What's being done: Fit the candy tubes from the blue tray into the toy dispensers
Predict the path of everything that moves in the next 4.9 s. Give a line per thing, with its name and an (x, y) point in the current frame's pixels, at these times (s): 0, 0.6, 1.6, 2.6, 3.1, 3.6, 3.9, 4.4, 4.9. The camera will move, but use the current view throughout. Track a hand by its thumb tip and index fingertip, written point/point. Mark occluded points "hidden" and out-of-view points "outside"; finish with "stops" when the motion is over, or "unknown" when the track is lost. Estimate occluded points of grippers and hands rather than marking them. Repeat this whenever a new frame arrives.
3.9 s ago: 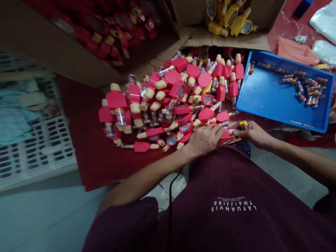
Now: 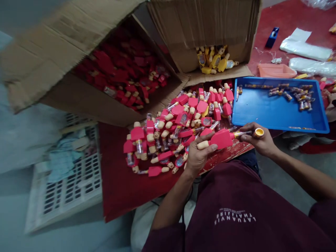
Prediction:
red popsicle toy dispenser: (220, 140) (219, 147) (207, 134) (192, 77) (196, 80) stops
red popsicle toy dispenser: hidden hidden hidden hidden hidden (155, 91) (188, 116) (195, 136) (204, 141)
candy tube with yellow cap: (242, 134) (237, 141) (226, 132) (200, 84) (199, 91) stops
candy tube with yellow cap: (259, 132) (244, 133) (236, 136) (202, 83) (200, 88) (203, 81) (200, 107) (204, 131) (211, 139)
left hand: (146, 147)/(142, 133) (149, 153)/(145, 140) (138, 142)/(137, 133) (92, 95)/(86, 89) unknown
right hand: (170, 138)/(170, 132) (166, 138)/(167, 141) (161, 142)/(163, 135) (154, 104)/(157, 108) (149, 109)/(153, 109) (153, 100)/(153, 106) (146, 133)/(147, 125) (152, 150)/(147, 146) (153, 152)/(161, 160)

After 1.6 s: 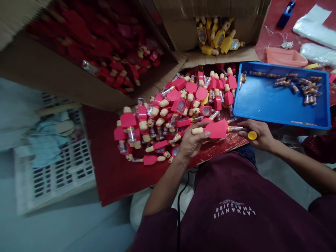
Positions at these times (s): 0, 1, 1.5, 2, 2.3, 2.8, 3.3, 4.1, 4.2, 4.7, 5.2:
red popsicle toy dispenser: (216, 130) (204, 63) (208, 67) stops
red popsicle toy dispenser: hidden hidden hidden (160, 76) (198, 109) (204, 131) (211, 137) (200, 128) (193, 123) (159, 107) hidden
candy tube with yellow cap: (236, 129) (213, 72) (210, 81) (210, 81) (210, 81) (210, 81) (210, 81) (210, 81) (210, 81) (210, 81) hidden
candy tube with yellow cap: (252, 135) (219, 70) (212, 77) (221, 68) (214, 100) (217, 127) (220, 136) (209, 127) (200, 122) (166, 97) hidden
left hand: (139, 134)/(138, 124) (85, 76)/(77, 67) unknown
right hand: (165, 135)/(167, 128) (158, 91)/(161, 98) (151, 98)/(155, 98) (158, 87)/(156, 94) (148, 124)/(149, 115) (154, 144)/(149, 139) (155, 145)/(162, 154) (151, 147)/(150, 148) (149, 149)/(146, 145) (127, 137)/(123, 122) (130, 116)/(132, 110)

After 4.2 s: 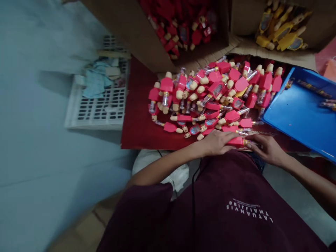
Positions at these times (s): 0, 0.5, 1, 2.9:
red popsicle toy dispenser: (235, 141) (208, 110) hidden hidden
candy tube with yellow cap: (250, 143) (223, 104) hidden hidden
cardboard box of red dispensers: (171, 27) (171, 27) (171, 27) outside
left hand: (162, 149)/(167, 136) (143, 130)/(141, 118) (115, 110)/(105, 99) (83, 52)/(69, 43)
right hand: (175, 147)/(171, 142) (160, 127)/(161, 111) (166, 109)/(168, 104) (150, 29)/(155, 24)

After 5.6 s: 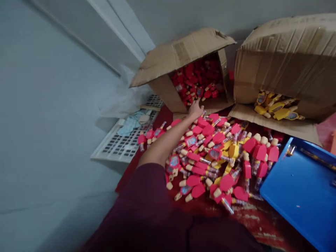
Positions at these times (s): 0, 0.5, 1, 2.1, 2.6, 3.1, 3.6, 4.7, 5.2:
red popsicle toy dispenser: hidden hidden (185, 151) outside outside outside outside (224, 213) hidden
candy tube with yellow cap: hidden hidden outside outside outside outside outside (230, 223) hidden

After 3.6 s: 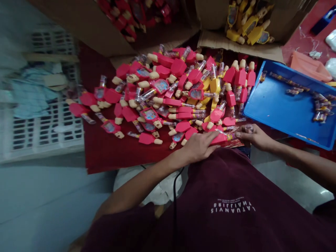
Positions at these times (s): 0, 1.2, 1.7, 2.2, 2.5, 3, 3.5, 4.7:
red popsicle toy dispenser: (218, 138) (198, 112) hidden hidden hidden hidden hidden hidden
red popsicle toy dispenser: hidden hidden hidden (165, 74) (233, 111) (222, 132) (224, 143) (219, 140)
candy tube with yellow cap: (234, 136) (202, 115) hidden hidden hidden hidden hidden hidden
candy tube with yellow cap: (248, 130) hidden hidden outside (265, 105) (239, 130) (235, 141) (229, 138)
candy tube with yellow cap: hidden hidden hidden outside (276, 107) (251, 133) (243, 134) (240, 131)
left hand: (147, 147)/(147, 134) (93, 44)/(87, 36) (99, 14)/(93, 6) (105, 17)/(104, 24) (160, 110)/(155, 109) (159, 145)/(160, 133) (154, 148)/(158, 138) (148, 144)/(154, 135)

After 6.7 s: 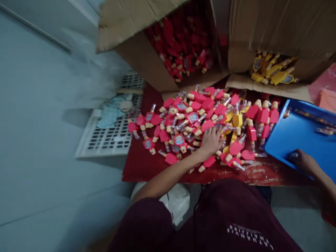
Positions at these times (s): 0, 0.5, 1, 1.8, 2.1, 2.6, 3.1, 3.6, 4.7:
red popsicle toy dispenser: hidden hidden (202, 98) (274, 217) (270, 225) (261, 210) (263, 209) (251, 205) hidden
candy tube with yellow cap: hidden hidden (305, 133) (304, 233) (303, 241) (288, 221) (284, 219) (272, 213) hidden
candy tube with yellow cap: (294, 155) hidden hidden outside outside outside outside outside hidden
left hand: (153, 138)/(149, 127) (139, 66)/(133, 62) (149, 84)/(144, 82) (180, 191)/(180, 175) (182, 196)/(179, 178) (177, 187)/(176, 174) (171, 186)/(174, 174) (173, 191)/(172, 175) (128, 82)/(123, 74)

